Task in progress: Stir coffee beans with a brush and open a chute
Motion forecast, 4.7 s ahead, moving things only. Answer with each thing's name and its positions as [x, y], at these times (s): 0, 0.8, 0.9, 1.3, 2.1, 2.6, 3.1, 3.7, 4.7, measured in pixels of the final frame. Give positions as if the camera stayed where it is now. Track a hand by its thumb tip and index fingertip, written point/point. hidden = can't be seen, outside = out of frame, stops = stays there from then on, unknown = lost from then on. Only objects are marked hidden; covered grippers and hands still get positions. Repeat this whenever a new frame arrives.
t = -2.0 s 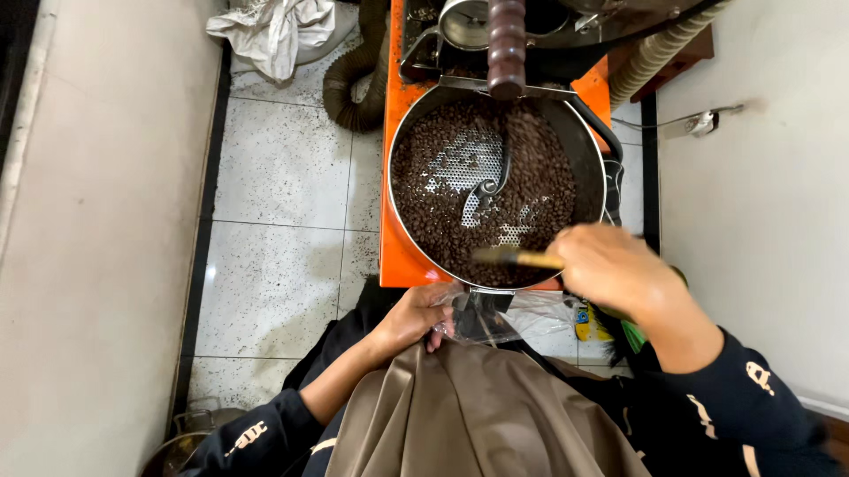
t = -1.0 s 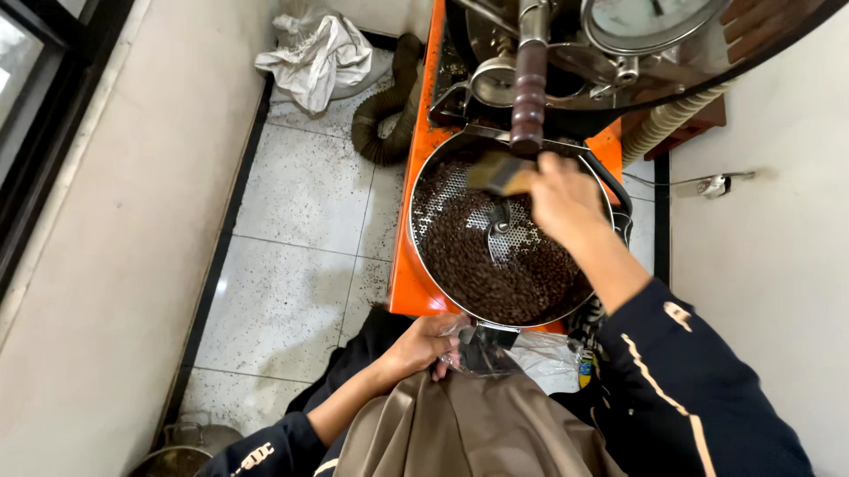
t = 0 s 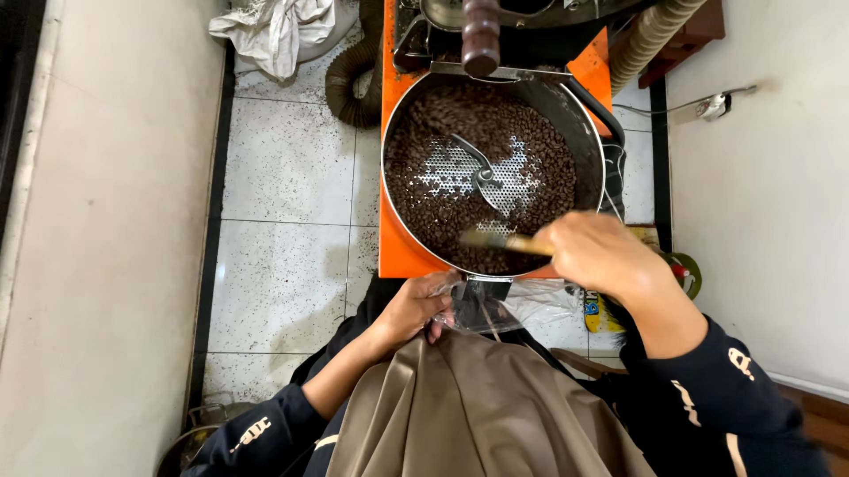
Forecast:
wooden-handled paintbrush: [508, 241] [445, 144] [470, 127] [548, 181] [447, 215] [530, 133] [524, 224] [465, 229] [524, 222]
right hand: [558, 243]/[543, 248] [501, 151]/[470, 151] [521, 143]/[491, 135] [593, 201]/[587, 201] [495, 215]/[473, 204] [563, 154]/[557, 161] [579, 235]/[570, 252] [510, 230]/[482, 219] [589, 236]/[575, 252]

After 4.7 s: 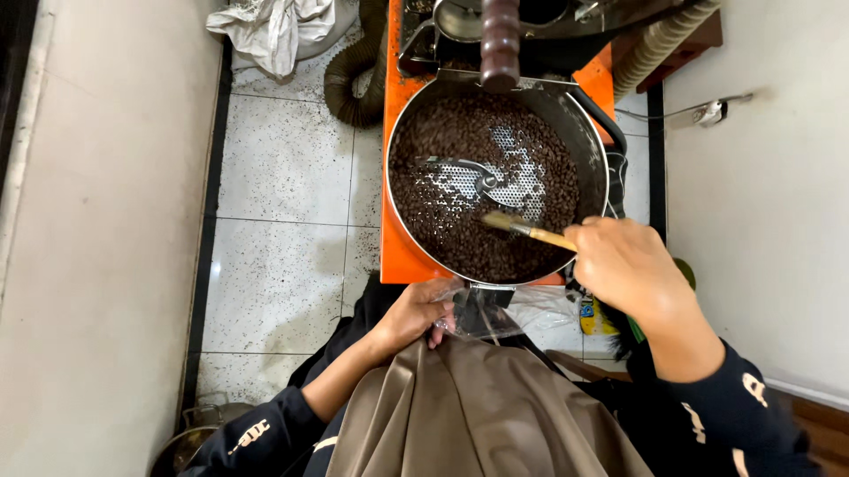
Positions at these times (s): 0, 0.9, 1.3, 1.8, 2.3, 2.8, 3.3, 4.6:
wooden-handled paintbrush: [528, 231] [485, 187] [445, 190] [537, 185] [546, 212] [501, 130] [530, 223] [496, 127]
right hand: [593, 246]/[578, 261] [543, 210]/[514, 203] [505, 204]/[468, 196] [611, 210]/[559, 188] [587, 228]/[586, 244] [555, 170]/[536, 142] [586, 229]/[585, 250] [534, 152]/[518, 133]

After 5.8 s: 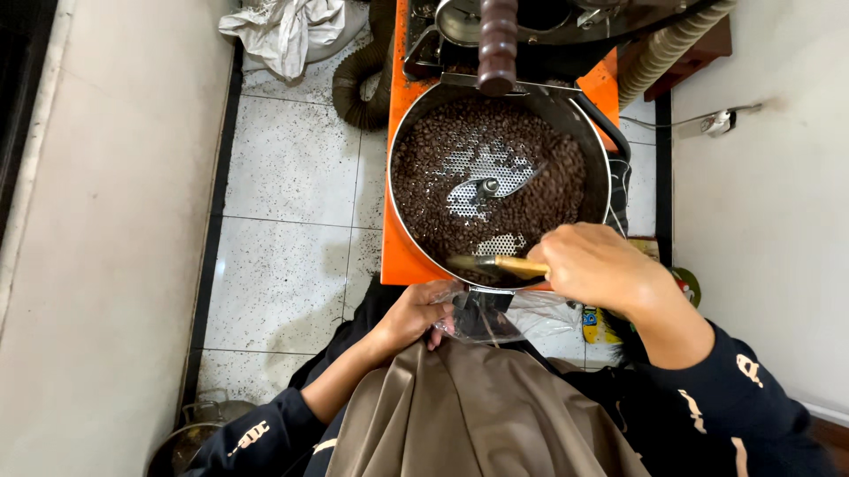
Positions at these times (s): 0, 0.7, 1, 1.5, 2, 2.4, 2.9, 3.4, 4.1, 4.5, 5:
wooden-handled paintbrush: [500, 265] [470, 243] [445, 148] [557, 191] [522, 247] [513, 240] [440, 176] [554, 177] [522, 248] [492, 245] [483, 139]
right hand: [560, 259]/[556, 278] [514, 239]/[511, 251] [495, 153]/[479, 154] [599, 205]/[601, 214] [590, 249]/[583, 268] [570, 254]/[566, 272] [489, 179]/[470, 175] [592, 197]/[596, 203] [581, 247]/[565, 254] [555, 247]/[524, 247] [530, 160]/[512, 154]

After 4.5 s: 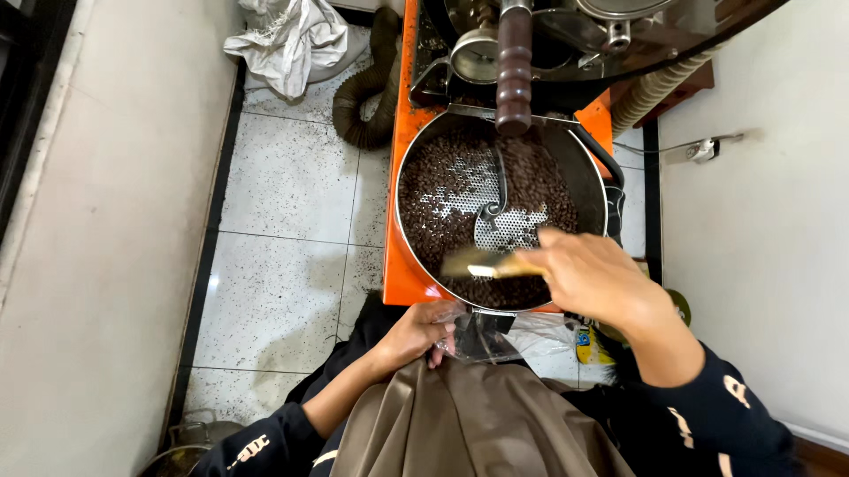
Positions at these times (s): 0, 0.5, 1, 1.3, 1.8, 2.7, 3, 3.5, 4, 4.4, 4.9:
wooden-handled paintbrush: [494, 266] [484, 164] [548, 252] [541, 260] [506, 285] [522, 265] [514, 280] [500, 264] [456, 183] [543, 200] [537, 256]
right hand: [554, 269]/[524, 269] [528, 185]/[511, 179] [609, 273]/[592, 267] [604, 284]/[581, 284] [560, 288]/[542, 295] [581, 268]/[576, 273] [571, 285]/[571, 299] [552, 284]/[534, 281] [508, 197]/[484, 180] [581, 220]/[583, 220] [595, 276]/[576, 278]

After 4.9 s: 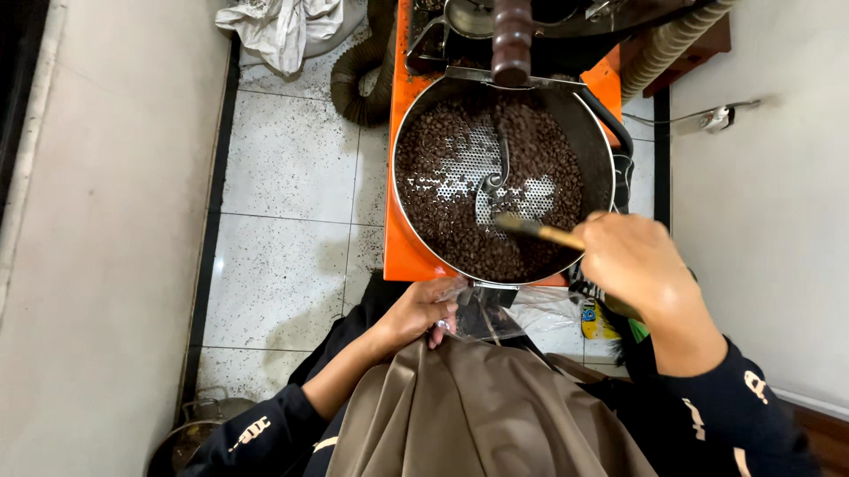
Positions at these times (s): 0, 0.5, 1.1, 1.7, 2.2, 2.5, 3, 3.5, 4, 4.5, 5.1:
wooden-handled paintbrush: [540, 231] [508, 259] [516, 130] [548, 226] [503, 263] [567, 135] [530, 229] [508, 248] [451, 180] [550, 183] [525, 242]
right hand: [600, 249]/[580, 252] [563, 255]/[541, 256] [549, 161]/[545, 158] [607, 250]/[588, 257] [575, 261]/[530, 266] [605, 174]/[598, 168] [589, 250]/[577, 266] [563, 262]/[548, 267] [505, 176]/[476, 179] [595, 203]/[597, 211] [591, 255]/[572, 258]

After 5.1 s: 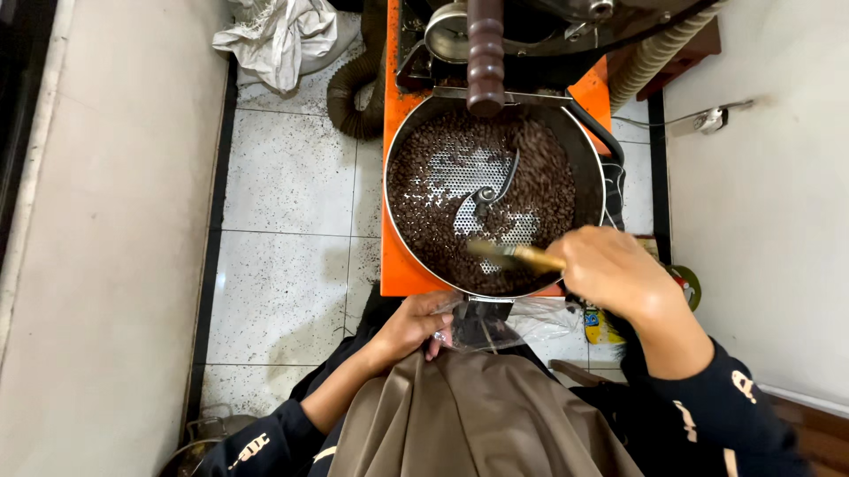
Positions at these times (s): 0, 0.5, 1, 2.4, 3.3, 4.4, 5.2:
wooden-handled paintbrush: [515, 254] [490, 272] [490, 273] [526, 241] [433, 174] [522, 267] [470, 240]
right hand: [580, 266]/[562, 269] [547, 274]/[536, 285] [542, 267]/[537, 277] [581, 260]/[566, 262] [484, 193]/[483, 205] [585, 264]/[576, 273] [541, 246]/[500, 235]

